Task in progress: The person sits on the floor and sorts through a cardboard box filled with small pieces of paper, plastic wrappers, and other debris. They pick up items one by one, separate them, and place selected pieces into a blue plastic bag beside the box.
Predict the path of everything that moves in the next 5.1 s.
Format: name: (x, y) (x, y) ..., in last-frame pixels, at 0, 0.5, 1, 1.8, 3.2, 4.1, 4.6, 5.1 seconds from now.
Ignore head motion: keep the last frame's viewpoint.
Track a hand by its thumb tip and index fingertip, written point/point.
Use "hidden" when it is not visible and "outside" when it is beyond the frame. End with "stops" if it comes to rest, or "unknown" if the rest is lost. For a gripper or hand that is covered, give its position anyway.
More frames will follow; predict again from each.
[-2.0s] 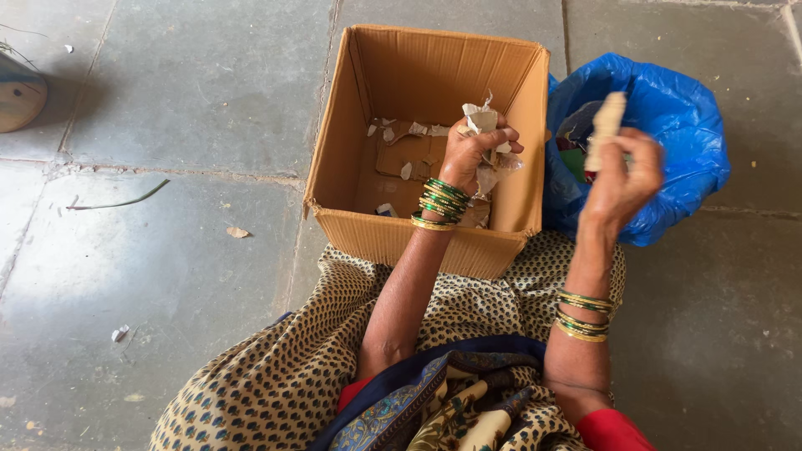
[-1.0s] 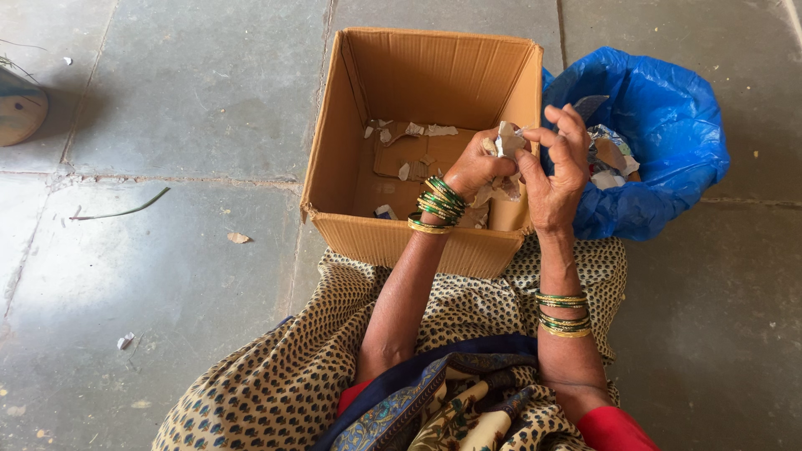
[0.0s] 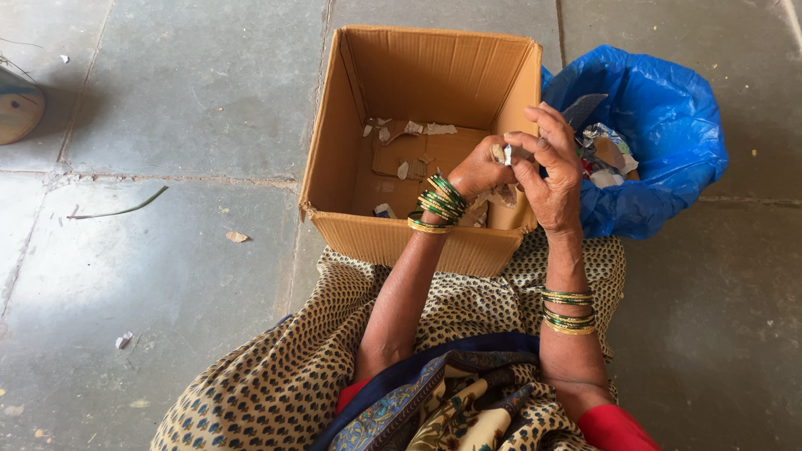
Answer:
torn pale cardboard scrap: hidden hidden hidden (521, 147) (611, 135) hidden hidden hidden
left hand: (521, 174)/(528, 169) (525, 181)/(529, 164) (526, 176)/(531, 163) (516, 178)/(528, 161) (507, 159)/(518, 143) (515, 163)/(524, 146) (513, 160)/(519, 147) (513, 156)/(514, 148)
right hand: (511, 158)/(513, 138) (514, 157)/(523, 141) (515, 159)/(524, 140) (517, 156)/(529, 142) (620, 144)/(627, 140) (526, 146)/(525, 132) (519, 144)/(518, 135) (519, 143)/(519, 133)

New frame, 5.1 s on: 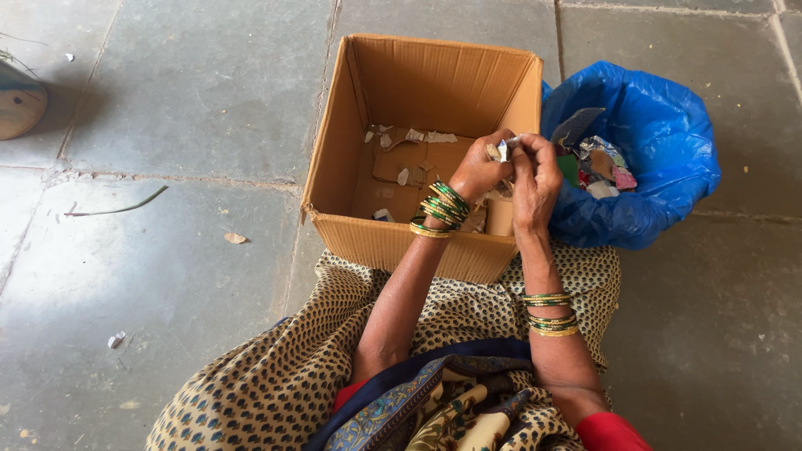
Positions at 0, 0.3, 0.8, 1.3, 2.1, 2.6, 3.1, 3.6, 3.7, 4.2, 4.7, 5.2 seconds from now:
bunch of cardboard and plastic scraps: (503, 152) (505, 158) (505, 156) (506, 161) (489, 153) (477, 144) (474, 142) (472, 139) (472, 137) (478, 143) (484, 139) (486, 134)
white-faced cardboard scrap: hidden hidden hidden hidden hidden hidden hidden hidden hidden hidden (491, 138) (520, 133)
left hand: (514, 162)/(515, 154) (520, 169)/(531, 153) (522, 171)/(528, 154) (518, 176)/(522, 161) (495, 165)/(504, 143) (486, 155)/(492, 140) (484, 150)/(487, 137) (488, 132)/(488, 135) (485, 129)/(486, 135) (474, 120)/(488, 128) (467, 108)/(496, 116) (500, 122)/(507, 121)
right hand: (521, 150)/(521, 139) (527, 144)/(522, 137) (526, 146)/(520, 137) (530, 149)/(524, 145) (530, 152)/(525, 151) (497, 159)/(501, 148) (485, 164)/(493, 145) (482, 166)/(492, 146) (480, 167)/(493, 140) (474, 180)/(487, 134) (494, 166)/(504, 138) (533, 148)/(526, 143)

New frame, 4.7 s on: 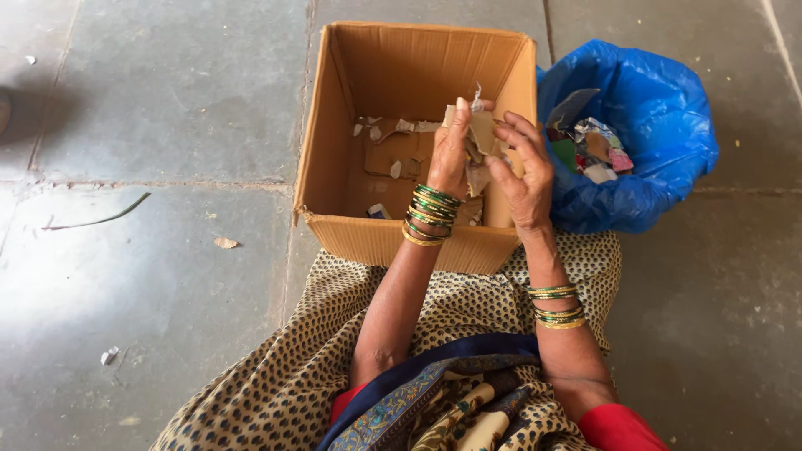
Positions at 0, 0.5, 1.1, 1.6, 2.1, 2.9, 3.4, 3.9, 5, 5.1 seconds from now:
bunch of cardboard and plastic scraps: (477, 133) (478, 128) (476, 127) (482, 129) (500, 152) (472, 127) (475, 130) (476, 131) hidden hidden
white-faced cardboard scrap: (484, 132) (514, 125) (515, 145) hidden hidden hidden hidden hidden hidden hidden
clear bubble wrap piece: hidden hidden hidden hidden hidden (480, 136) (481, 142) (489, 146) (501, 139) (513, 132)
small corrugated cardboard piece: hidden hidden hidden hidden hidden (455, 122) (455, 123) (451, 120) (437, 125) (438, 123)
left hand: (458, 102)/(489, 108) (493, 115)/(499, 113) (497, 138)/(492, 119) (498, 145)/(497, 122) (519, 170)/(521, 156) (487, 135)/(490, 119) (488, 138)/(490, 118) (487, 130)/(489, 112) (470, 118)/(466, 103) (468, 117)/(468, 98)
right hand: (489, 161)/(498, 132) (528, 140)/(521, 135) (519, 149)/(526, 128) (611, 143)/(646, 116) (535, 138)/(535, 130) (507, 168)/(519, 143) (506, 159)/(508, 149) (616, 131)/(623, 125) (525, 149)/(536, 134) (542, 140)/(548, 133)

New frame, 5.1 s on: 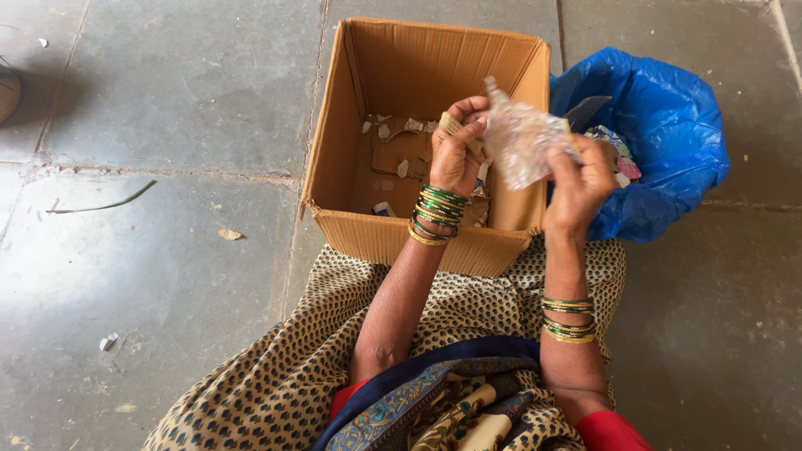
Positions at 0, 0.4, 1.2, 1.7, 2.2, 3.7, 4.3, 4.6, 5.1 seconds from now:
clear bubble wrap piece: (523, 138) (649, 130) (625, 148) (612, 159) stops
small corrugated cardboard piece: (451, 124) (464, 133) (607, 123) hidden hidden hidden hidden hidden hidden
left hand: (482, 120)/(483, 101) (447, 99)/(483, 97) (476, 112)/(498, 100) (480, 109)/(493, 110) (440, 167)/(430, 155) (468, 189)/(464, 150) (456, 251)/(475, 214) (432, 247)/(469, 232) (445, 247)/(460, 248)
right hand: (555, 145)/(561, 139) (647, 158)/(686, 129) (597, 137)/(615, 134) (526, 173)/(537, 140) (524, 178)/(520, 146) (521, 168)/(524, 136) stops

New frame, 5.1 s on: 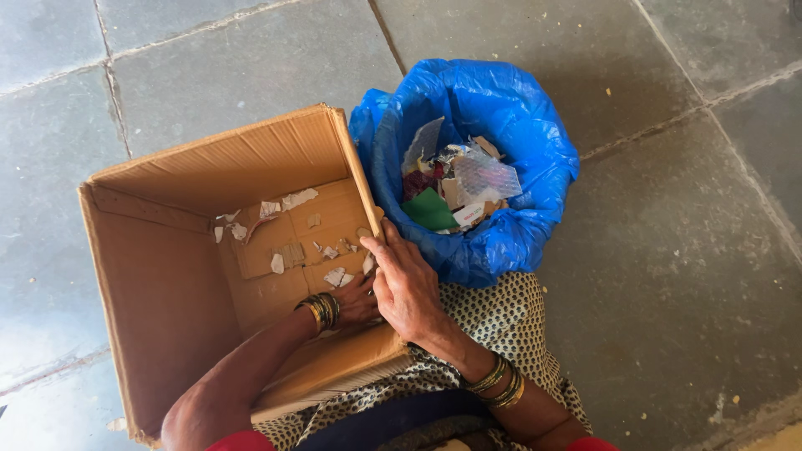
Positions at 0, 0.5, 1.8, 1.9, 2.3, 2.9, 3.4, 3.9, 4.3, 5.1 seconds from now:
bunch of white paper and wrapper scraps: hidden hidden (272, 229) (256, 254) (303, 265) (302, 267) (290, 273) (284, 260) (281, 270) (271, 275)
white paper strip: hidden hidden hidden hidden hidden hidden (321, 274) (432, 203) hidden hidden
left hand: (367, 321)/(385, 311) (397, 301)/(400, 281) (281, 257)/(270, 210) (270, 280)/(256, 230) (325, 272)/(309, 253) (324, 282)/(305, 263) (310, 285)/(296, 265) (292, 262)/(283, 252) (283, 263)/(278, 257) (264, 268)/(268, 263)
right hand: (383, 267)/(367, 235) (382, 267)/(368, 234) (372, 269)/(367, 242) (368, 266)/(365, 245) (347, 279)/(333, 248) (330, 268)/(321, 243) (329, 281)/(322, 270) (447, 206)/(464, 195) (306, 307)/(302, 283) (418, 237)/(420, 220)

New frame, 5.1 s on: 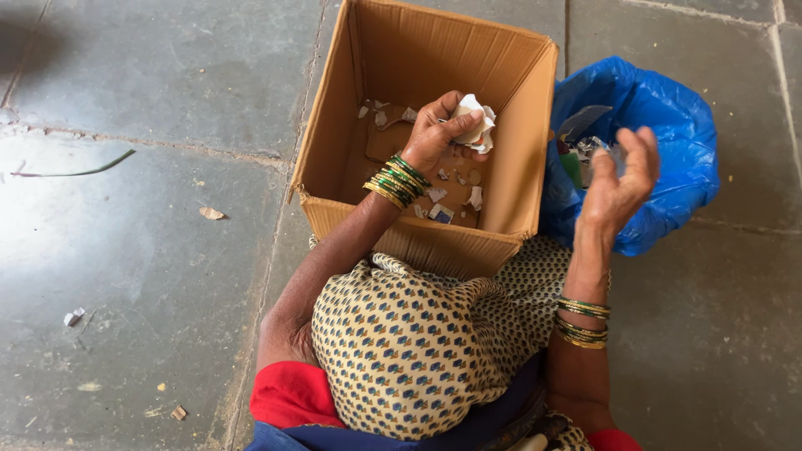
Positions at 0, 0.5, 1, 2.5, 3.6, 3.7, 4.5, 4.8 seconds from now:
bunch of white paper and wrapper scraps: (474, 123) (486, 138) (487, 140) (481, 133) (474, 140) (475, 141) (478, 137) (469, 135)
white and red wrapper scrap: hidden (493, 160) (500, 160) (603, 133) hidden hidden hidden hidden
torn white card piece: hidden (483, 137) (485, 138) (481, 133) (619, 160) hidden hidden hidden
blue and silver wrapper: hidden hidden hidden hidden (481, 146) (483, 147) (491, 142) (501, 141)
left hand: (477, 113)/(476, 114) (487, 127)/(492, 126) (486, 123)/(493, 129) (476, 113)/(483, 119) (475, 102)/(483, 126) stops
right hand: (598, 151)/(615, 135) (515, 135)/(508, 136) (521, 138)/(514, 143) (605, 149)/(611, 140) (636, 150)/(653, 144) (592, 142)/(607, 140) (512, 152)/(523, 146) (513, 155)/(518, 151)

